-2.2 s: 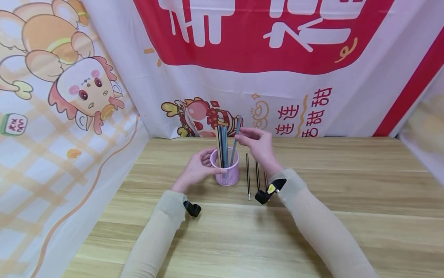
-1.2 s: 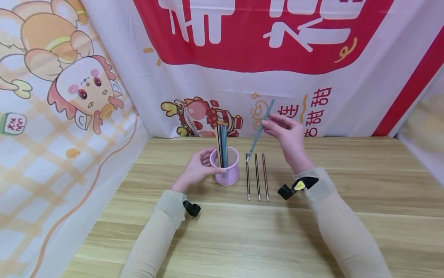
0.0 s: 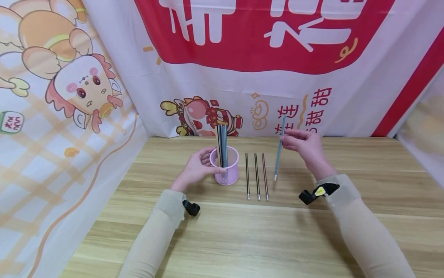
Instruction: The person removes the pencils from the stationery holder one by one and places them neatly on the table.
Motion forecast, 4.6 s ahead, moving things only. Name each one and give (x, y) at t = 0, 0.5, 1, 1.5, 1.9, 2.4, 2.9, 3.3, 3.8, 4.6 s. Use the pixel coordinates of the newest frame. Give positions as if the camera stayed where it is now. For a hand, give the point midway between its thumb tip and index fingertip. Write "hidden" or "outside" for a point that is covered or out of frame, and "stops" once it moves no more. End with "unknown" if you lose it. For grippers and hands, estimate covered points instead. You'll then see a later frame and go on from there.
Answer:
blue pencil: (280, 148) (278, 162) (278, 173) (275, 177) stops
right hand: (278, 135) (276, 146) (274, 159) (270, 163) (269, 163) (268, 164) (268, 163) (269, 155) (252, 145) (223, 140)

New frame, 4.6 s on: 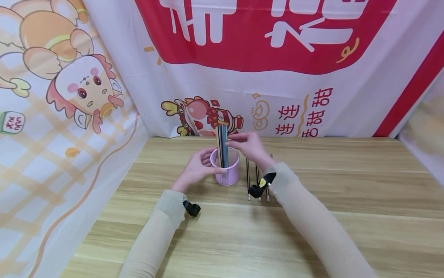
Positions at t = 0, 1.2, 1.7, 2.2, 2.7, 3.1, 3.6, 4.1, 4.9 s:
blue pencil: (226, 147) (231, 143) (236, 138) (247, 129) (264, 127) (276, 131) (285, 146) (286, 162) (284, 175)
right hand: (224, 140) (229, 136) (236, 125) (248, 116) (265, 114) (277, 118) (285, 130) (285, 144) (279, 160)

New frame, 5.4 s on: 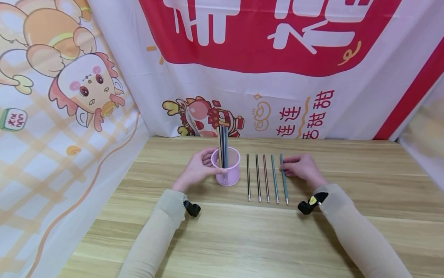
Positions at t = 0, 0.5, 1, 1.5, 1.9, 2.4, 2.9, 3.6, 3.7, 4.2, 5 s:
right hand: (278, 164) (277, 165) (277, 164) (280, 158) (278, 144) (256, 138) (231, 141) (223, 142) (223, 141) (225, 139) (230, 134)

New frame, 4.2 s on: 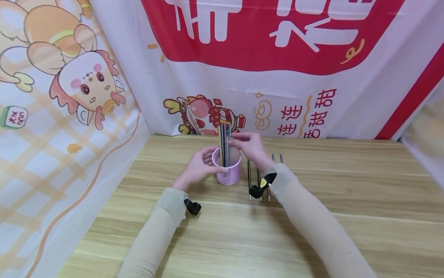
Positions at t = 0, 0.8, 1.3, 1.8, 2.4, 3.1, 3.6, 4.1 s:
blue pencil: (229, 145) (234, 143) (241, 137) (259, 127) (282, 129) (297, 138) (297, 149) (297, 165)
right hand: (227, 138) (231, 133) (241, 126) (263, 113) (286, 114) (300, 123) (298, 134) (294, 148)

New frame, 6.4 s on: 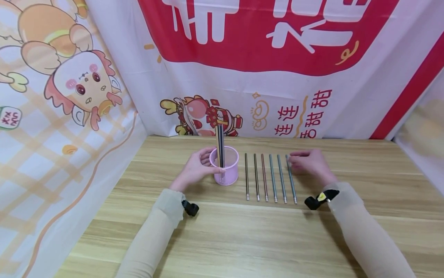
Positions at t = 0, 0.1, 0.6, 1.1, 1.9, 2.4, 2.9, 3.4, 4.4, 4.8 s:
red striped pencil: hidden hidden hidden hidden hidden (223, 146) (223, 147) (227, 145) (238, 137) (247, 130)
right hand: (286, 156) (286, 152) (284, 137) (255, 138) (225, 143) (220, 143) (220, 141) (223, 139) (237, 127) (247, 121)

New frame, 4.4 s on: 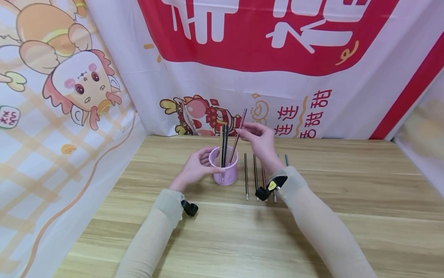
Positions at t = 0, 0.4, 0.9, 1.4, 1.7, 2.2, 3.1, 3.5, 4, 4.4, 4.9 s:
red striped pencil: (237, 137) (247, 130) (265, 131) (283, 143) (290, 148) (301, 163) (303, 178) stops
right hand: (236, 127) (247, 121) (265, 122) (282, 128) (289, 133) (296, 149) (295, 165) (294, 165) (294, 166) (294, 165) (295, 152)

